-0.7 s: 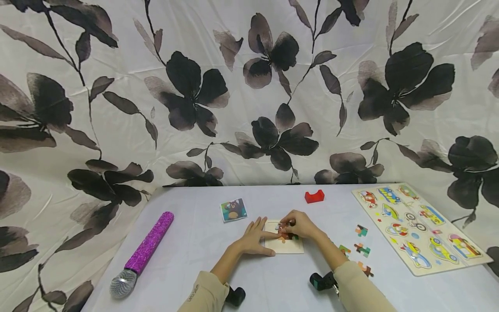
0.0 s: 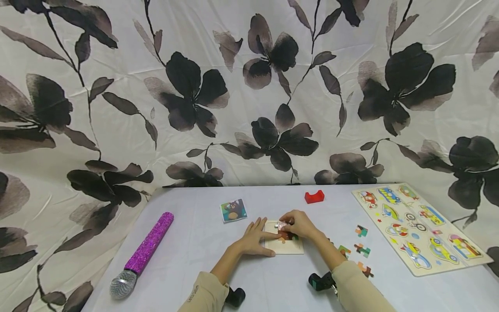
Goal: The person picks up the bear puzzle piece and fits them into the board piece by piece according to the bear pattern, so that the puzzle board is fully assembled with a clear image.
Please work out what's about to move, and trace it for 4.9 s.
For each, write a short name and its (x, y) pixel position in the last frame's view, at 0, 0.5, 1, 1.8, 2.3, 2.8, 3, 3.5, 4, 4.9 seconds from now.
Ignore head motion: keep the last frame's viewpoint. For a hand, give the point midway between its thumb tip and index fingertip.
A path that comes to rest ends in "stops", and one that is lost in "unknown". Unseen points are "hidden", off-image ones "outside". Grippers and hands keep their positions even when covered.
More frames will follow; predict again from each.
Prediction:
teal and orange corner jigsaw piece: (361, 231) (361, 231) (361, 231) (361, 231) (361, 231) (361, 231) (361, 228) (360, 229) (345, 219) (310, 208)
right hand: (273, 223) (273, 224) (275, 224) (278, 225) (293, 220) (341, 220) (345, 225) (348, 227) (337, 212) (306, 204)

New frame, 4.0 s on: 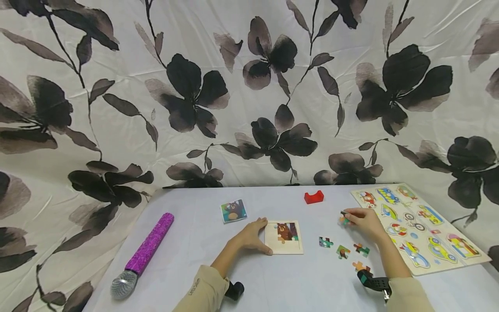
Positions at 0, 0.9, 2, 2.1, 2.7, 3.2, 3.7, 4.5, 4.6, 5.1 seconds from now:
teal and orange corner jigsaw piece: (345, 218) (309, 208) (302, 205) (302, 204) (300, 200) (298, 203) (280, 225) (272, 241) stops
right hand: (336, 212) (306, 204) (301, 204) (301, 203) (297, 199) (295, 201) (274, 222) (265, 241) (265, 244) (265, 247)

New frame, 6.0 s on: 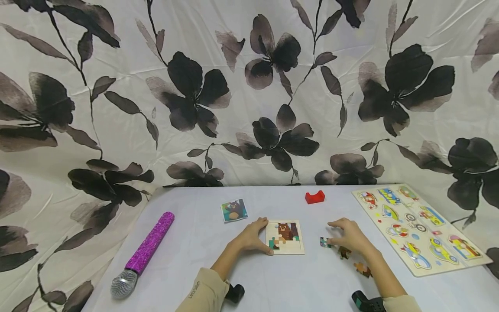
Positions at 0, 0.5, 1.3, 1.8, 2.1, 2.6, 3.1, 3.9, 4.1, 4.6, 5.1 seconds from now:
teal and dark purple jigsaw piece: (326, 242) (325, 240) (313, 205) (311, 205) (310, 208) (296, 231) (294, 243) stops
right hand: (318, 232) (318, 236) (308, 203) (305, 201) (300, 205) (289, 226) (283, 238) (284, 241) stops

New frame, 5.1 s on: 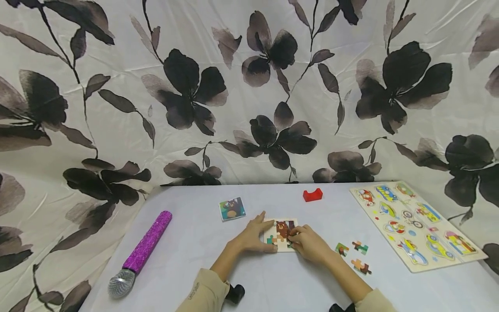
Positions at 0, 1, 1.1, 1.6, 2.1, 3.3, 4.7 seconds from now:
left hand: (268, 233) (281, 243) stops

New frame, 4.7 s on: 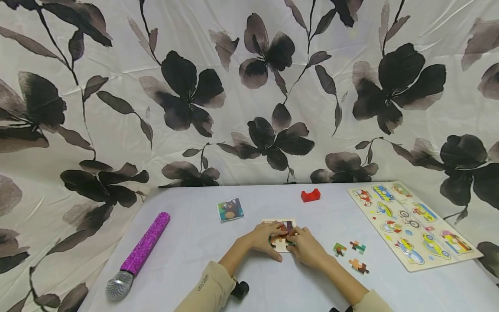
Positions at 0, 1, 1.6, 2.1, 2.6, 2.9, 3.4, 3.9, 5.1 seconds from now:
right hand: (279, 241) (279, 243) (280, 241) (283, 241) (283, 242) (283, 242) (284, 242) (284, 241) (334, 249)

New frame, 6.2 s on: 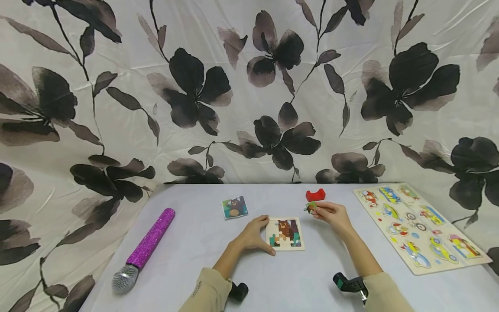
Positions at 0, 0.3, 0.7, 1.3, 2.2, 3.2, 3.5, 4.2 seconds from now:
leaf-green corner jigsaw piece: (310, 207) (301, 204) (296, 199) (297, 194) (282, 211) (273, 223) stops
right hand: (308, 206) (300, 202) (292, 199) (290, 194) (272, 205) (263, 218) (262, 220) (263, 226)

